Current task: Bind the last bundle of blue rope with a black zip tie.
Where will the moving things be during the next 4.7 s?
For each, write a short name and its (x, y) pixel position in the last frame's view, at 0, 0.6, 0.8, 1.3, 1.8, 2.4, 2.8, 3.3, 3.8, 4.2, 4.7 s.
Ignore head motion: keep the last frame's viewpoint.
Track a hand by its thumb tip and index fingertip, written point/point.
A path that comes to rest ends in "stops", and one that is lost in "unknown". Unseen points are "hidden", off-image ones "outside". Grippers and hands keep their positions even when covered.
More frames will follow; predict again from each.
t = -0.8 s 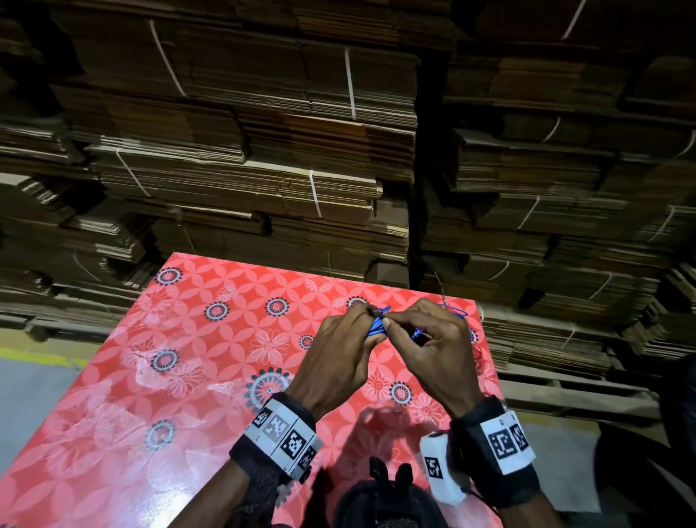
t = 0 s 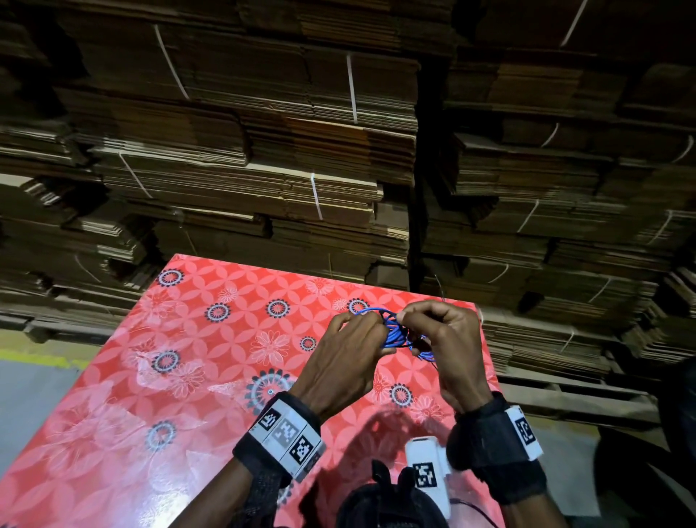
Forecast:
coil of blue rope: (393, 332) (391, 338) (393, 343) (399, 351) (400, 357) (399, 363) (399, 364) (396, 380) (371, 369) (364, 379) (363, 395)
black zip tie: (408, 336) (404, 347) (407, 352) (411, 356) (416, 367) (412, 380) (408, 383) (410, 359) (391, 329) (384, 339) (383, 343)
left hand: (379, 344)/(378, 343) (378, 350)/(378, 347) (380, 352)/(381, 350) (375, 362)/(389, 358) (380, 363)/(392, 361) (377, 368)/(394, 367) (380, 373)/(389, 373) (391, 382)/(387, 385) (368, 348)/(367, 360) (361, 350)/(371, 335) (369, 358)/(375, 356)
right hand: (402, 319)/(402, 324) (396, 324)/(393, 323) (395, 332)/(396, 331) (396, 334)/(397, 332) (399, 341)/(399, 335) (399, 351)/(395, 338) (410, 358)/(410, 352) (428, 334)/(433, 331) (418, 314)/(421, 309) (402, 314)/(402, 312) (408, 307)/(407, 306)

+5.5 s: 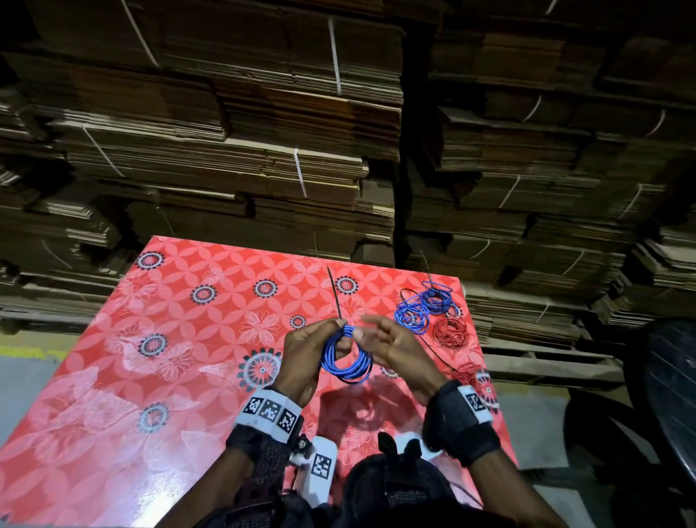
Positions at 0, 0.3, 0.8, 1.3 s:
coil of blue rope: (347, 355) (363, 349) (400, 349) (408, 353)
black zip tie: (335, 296) (351, 305) (395, 314) (399, 321)
left hand: (337, 325)/(346, 325) (353, 325)/(360, 327) (386, 345)/(389, 346) (400, 353)/(396, 361)
right hand: (356, 330)/(358, 316) (371, 347)/(369, 337) (406, 350)/(405, 346) (414, 348)/(415, 348)

